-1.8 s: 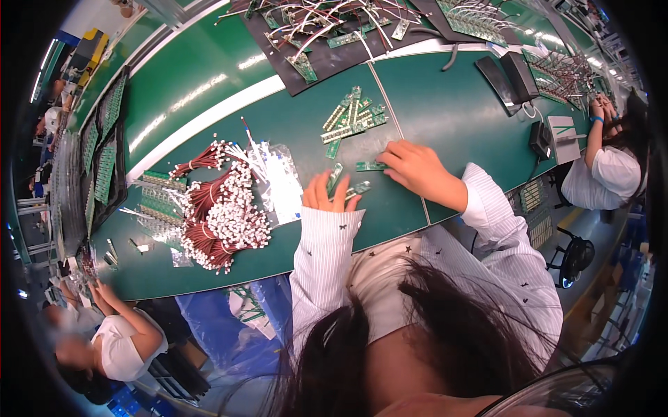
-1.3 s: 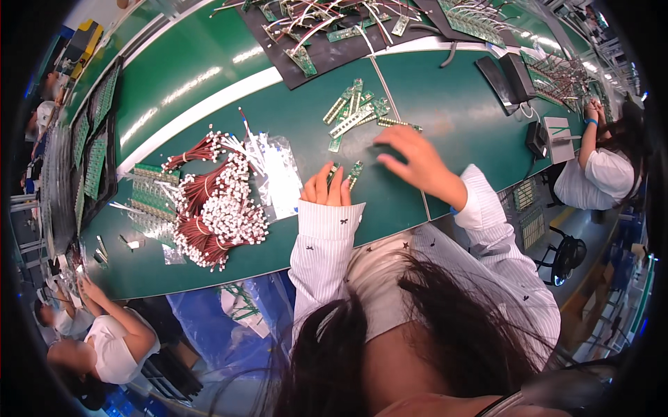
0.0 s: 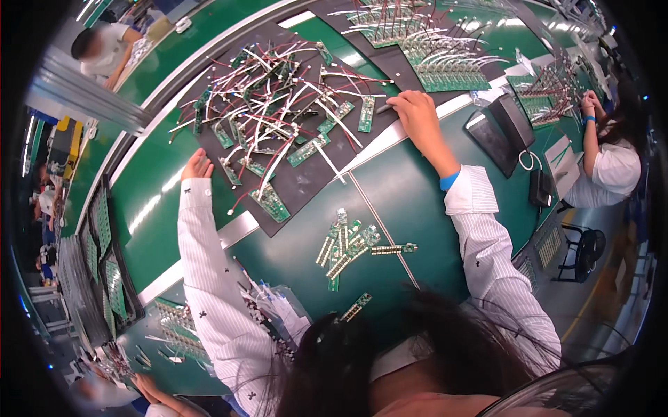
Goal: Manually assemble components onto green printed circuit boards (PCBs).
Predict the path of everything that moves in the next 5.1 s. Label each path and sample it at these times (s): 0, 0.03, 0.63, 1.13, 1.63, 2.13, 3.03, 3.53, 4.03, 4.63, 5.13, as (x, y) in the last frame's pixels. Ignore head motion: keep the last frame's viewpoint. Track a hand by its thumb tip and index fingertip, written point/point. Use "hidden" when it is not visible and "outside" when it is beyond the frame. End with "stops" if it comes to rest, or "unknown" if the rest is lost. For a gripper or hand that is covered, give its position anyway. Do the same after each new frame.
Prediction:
black tray of wired circuit boards: (284, 120) (285, 119) (303, 108) (304, 95) stops
narrow green circuit board: (394, 249) (394, 249) (394, 249) (394, 249) (394, 249) (394, 249) (381, 259) (327, 285) (306, 285) (297, 284) (292, 280)
circuit board with white ribbon and red wire: (270, 202) (270, 201) (267, 181) (274, 169) (271, 166) (269, 163) (269, 171) stops
left hand: (197, 153)/(199, 148) (195, 152)/(198, 147) (212, 121)/(216, 116) (227, 115)/(234, 112) (207, 145)/(214, 140) (176, 207)/(189, 192) (346, 335)/(346, 326) (326, 282)/(339, 267) (309, 273)/(315, 266) (299, 275)/(311, 270) (292, 277)/(309, 273)
right hand: (399, 108)/(393, 102) (398, 108)/(392, 102) (410, 121)/(402, 115) (411, 115)/(402, 109) (417, 109)/(408, 101) (412, 116)/(402, 108) (392, 259)/(392, 253) (364, 285)/(348, 290) (308, 272)/(307, 262) (302, 259)/(300, 256) (323, 145)/(326, 138)

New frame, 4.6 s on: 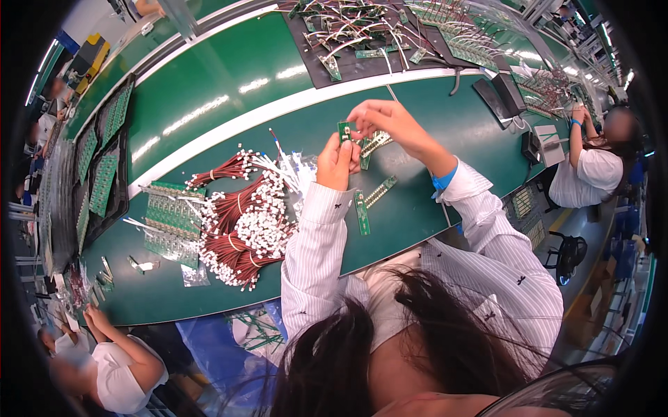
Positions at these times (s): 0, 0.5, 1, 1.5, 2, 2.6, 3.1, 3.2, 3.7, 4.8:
narrow green circuit board: (345, 143) (343, 137) (331, 137) (327, 147) (337, 143) (347, 147) (341, 146) (333, 138) (347, 98) (390, 154)
circuit board with white ribbon and red wire: (331, 67) (331, 67) (336, 68) (318, 133) (346, 143) (360, 147) (359, 150) (351, 127) (400, 95) (440, 136)
left hand: (348, 138)/(359, 137) (343, 135)/(355, 141) (333, 135)/(345, 134) (325, 134)/(329, 127) (349, 139)/(352, 135) (360, 146)/(359, 135) (350, 142)/(353, 135) (338, 139)/(344, 123) (352, 99)/(369, 75) (392, 160)/(374, 148)
right hand: (361, 114)/(354, 120) (378, 63)/(379, 62) (338, 66)/(342, 63) (349, 152)/(343, 138) (369, 128)/(376, 106) (366, 128)/(366, 107) (367, 145)/(353, 134) (375, 126)/(362, 124) (410, 60)/(388, 59) (424, 140)/(420, 143)

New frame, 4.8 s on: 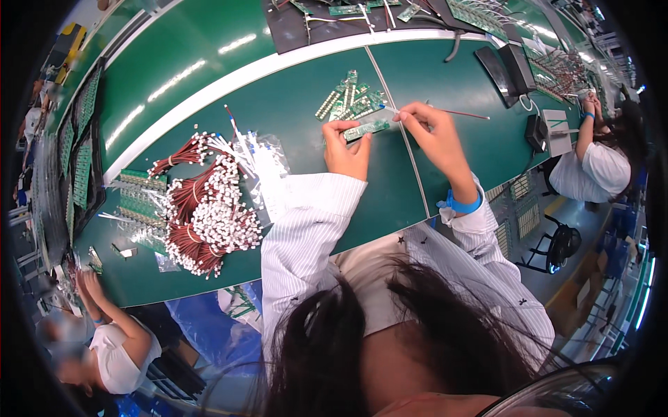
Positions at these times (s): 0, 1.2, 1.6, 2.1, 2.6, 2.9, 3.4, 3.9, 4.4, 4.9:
narrow green circuit board: (365, 129) (333, 148) (334, 148) (333, 150) (333, 152) (333, 154) (332, 154) (344, 145) (349, 145) (335, 155)
circuit board with white ribbon and red wire: (426, 113) (394, 117) (395, 117) (395, 118) (396, 124) (396, 124) (393, 124) (394, 125) (397, 125) (397, 117)
left hand: (367, 135)/(347, 121) (329, 159)/(328, 144) (329, 159)/(329, 145) (328, 161)/(339, 146) (331, 162)/(338, 146) (333, 161)/(331, 148) (332, 162)/(334, 149) (333, 163)/(342, 149) (334, 159)/(331, 147) (323, 156)/(327, 145)
right hand: (405, 116)/(401, 118) (353, 139)/(355, 138) (354, 139)/(357, 138) (353, 142)/(355, 141) (348, 143)/(351, 139) (350, 142)/(353, 139) (347, 145)/(351, 141) (391, 145)/(395, 141) (420, 78)/(402, 79) (344, 146)/(347, 138)

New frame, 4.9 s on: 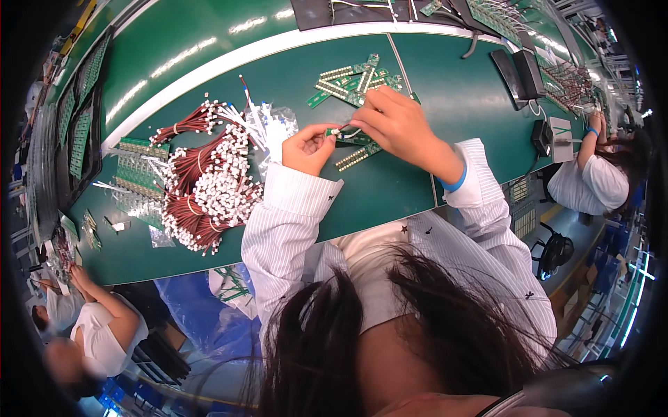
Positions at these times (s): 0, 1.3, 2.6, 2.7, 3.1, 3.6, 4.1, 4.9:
narrow green circuit board: (347, 136) (338, 136) (288, 126) (287, 127) (292, 121) (578, 120) hidden hidden
narrow green circuit board: (358, 156) (358, 156) (358, 156) (358, 156) (358, 156) (358, 156) (358, 156) (365, 137)
circuit board with white ribbon and red wire: (413, 102) (402, 106) (369, 145) (370, 145) (509, 130) (594, 132) hidden hidden
left hand: (333, 137)/(337, 126) (322, 128)/(326, 123) (284, 127)/(286, 114) (282, 127)/(284, 114) (285, 122)/(286, 109) (287, 123)/(285, 104) (287, 133)/(291, 121) (357, 145)/(354, 138)
right hand: (357, 127)/(361, 119) (350, 134)/(358, 129) (307, 143)/(313, 136) (305, 144)/(311, 137) (318, 134)/(327, 131) (585, 119)/(577, 117) (567, 114)/(564, 113) (372, 142)/(365, 126)

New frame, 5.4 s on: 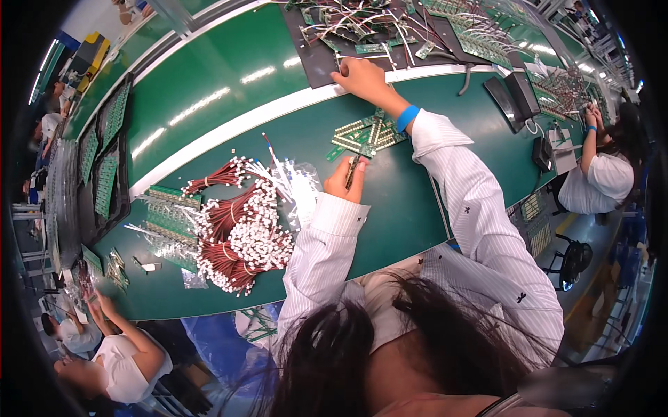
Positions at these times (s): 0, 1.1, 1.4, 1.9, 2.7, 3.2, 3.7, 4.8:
narrow green circuit board: (352, 171) (326, 164) (337, 166) (354, 162) (364, 169) (362, 157) stops
circuit board with white ribbon and red wire: (339, 63) (384, 136) (379, 159) (406, 158) (415, 147) (416, 146) (412, 145) (405, 148)
left hand: (359, 164)/(363, 165) (333, 155)/(341, 164) (338, 154)/(352, 164) (358, 166)/(360, 157) (357, 166)/(356, 157) (351, 163)/(354, 153) stops
right hand: (333, 75)/(347, 76) (349, 150)/(340, 142) (366, 119)/(352, 135) (383, 178)/(380, 181) (388, 179)/(390, 177) (381, 168)/(382, 166) (372, 165)/(373, 160) (367, 163)/(367, 157)

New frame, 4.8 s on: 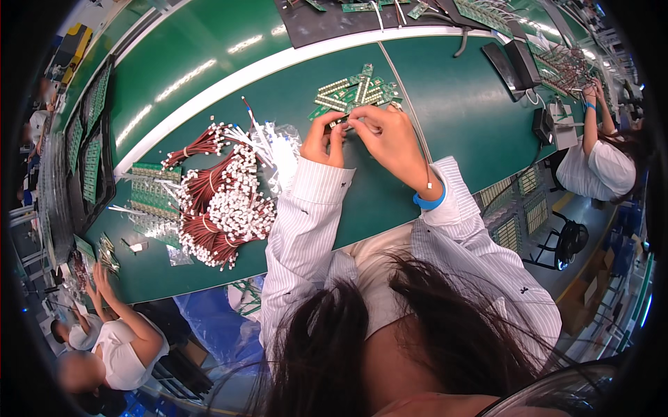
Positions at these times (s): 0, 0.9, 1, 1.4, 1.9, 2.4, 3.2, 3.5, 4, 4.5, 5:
narrow green circuit board: (344, 119) (323, 113) (322, 115) (330, 121) (304, 119) (309, 126) (296, 137) (331, 131) (560, 92) (539, 78) hidden
narrow green circuit board: hidden (325, 198) (325, 198) (325, 198) (325, 198) (325, 198) (325, 198) (325, 198) (325, 198) (328, 181) (330, 131)
circuit board with white ribbon and red wire: (396, 107) (364, 129) (355, 127) (354, 139) (377, 117) (387, 98) (399, 115) (402, 120) (564, 99) (547, 81) hidden
left hand: (337, 127)/(338, 116) (318, 119)/(314, 112) (316, 120)/(313, 113) (316, 121)/(318, 117) (304, 117)/(308, 112) (315, 123)/(312, 111) (302, 130)/(298, 116) (331, 130)/(327, 113) (296, 131)/(302, 132) (323, 184)/(313, 175) (315, 111)/(331, 110)
right hand: (353, 124)/(353, 118) (365, 151)/(361, 127) (374, 149)/(371, 119) (362, 122)/(350, 107) (351, 122)/(345, 114) (351, 130)/(335, 116) (331, 143)/(328, 132) (364, 138)/(362, 132) (560, 87)/(561, 85) (536, 71)/(535, 67) (354, 79)/(353, 70)

